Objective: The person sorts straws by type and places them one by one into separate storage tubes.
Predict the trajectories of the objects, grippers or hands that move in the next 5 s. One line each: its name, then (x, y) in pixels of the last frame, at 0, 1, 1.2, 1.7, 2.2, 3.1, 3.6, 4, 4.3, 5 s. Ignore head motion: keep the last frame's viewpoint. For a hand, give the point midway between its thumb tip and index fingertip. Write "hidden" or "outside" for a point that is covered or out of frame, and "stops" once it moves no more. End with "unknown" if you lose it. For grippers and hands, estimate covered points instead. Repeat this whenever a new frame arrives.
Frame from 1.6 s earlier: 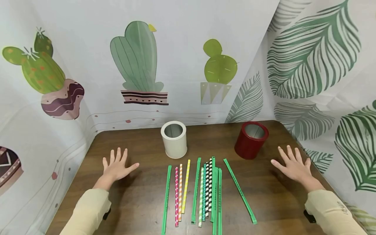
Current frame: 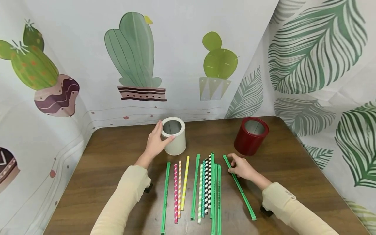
green wrapped straw: (240, 187) (237, 187) (234, 181) (225, 156) (209, 122) (182, 112) (179, 122) (177, 125) (177, 122) (177, 122)
right hand: (229, 164) (228, 164) (225, 158) (218, 135) (213, 103) (194, 99) (186, 112) (183, 118) (186, 121) (206, 133)

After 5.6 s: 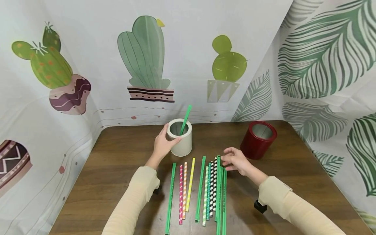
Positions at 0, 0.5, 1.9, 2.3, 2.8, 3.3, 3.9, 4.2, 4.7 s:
green wrapped straw: (224, 202) (224, 202) (231, 203) (229, 192) (219, 163) (212, 126) (204, 101) (198, 108) (192, 117)
right hand: (223, 155) (225, 170) (225, 176) (223, 163) (219, 137) (220, 103) (219, 85) (210, 92) (202, 103)

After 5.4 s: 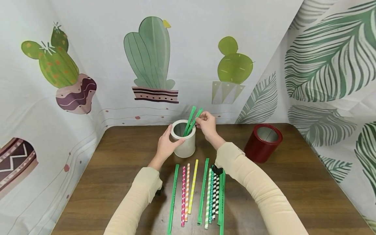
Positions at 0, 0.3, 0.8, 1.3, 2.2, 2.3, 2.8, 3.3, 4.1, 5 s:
green wrapped straw: (223, 204) (223, 204) (223, 204) (223, 204) (223, 204) (223, 204) (224, 205) (225, 206) (231, 204) (229, 168)
right hand: (198, 118) (196, 121) (202, 123) (213, 136) (226, 167) (227, 169) (225, 176) (222, 177) (227, 176) (228, 138)

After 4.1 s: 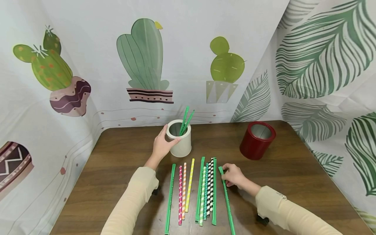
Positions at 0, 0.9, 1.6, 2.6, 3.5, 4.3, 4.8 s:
green wrapped straw: (227, 201) (223, 165) (206, 117) (193, 115) (190, 124) (186, 126) (186, 125)
right hand: (223, 174) (222, 136) (218, 94) (208, 98) (199, 113) (193, 121) (202, 129)

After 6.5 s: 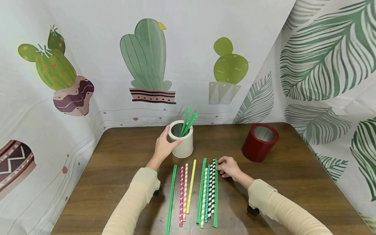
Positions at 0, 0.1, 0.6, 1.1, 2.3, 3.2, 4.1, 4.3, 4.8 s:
green wrapped straw: (216, 193) (216, 193) (216, 193) (228, 194) (229, 187) (215, 139) (205, 109) (201, 113) (194, 121)
right hand: (218, 166) (218, 166) (217, 166) (220, 167) (221, 161) (221, 118) (220, 97) (215, 101) (206, 110)

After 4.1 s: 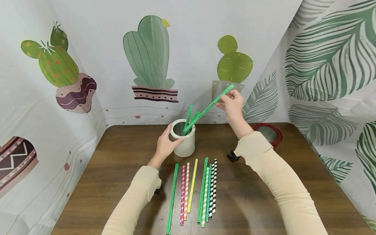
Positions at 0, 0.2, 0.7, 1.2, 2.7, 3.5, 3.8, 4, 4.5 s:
green wrapped straw: (208, 108) (204, 112) (197, 121) (193, 124) stops
right hand: (224, 96) (219, 100) (209, 109) (201, 116) (203, 136) (206, 153) (205, 155) (203, 156) (201, 159)

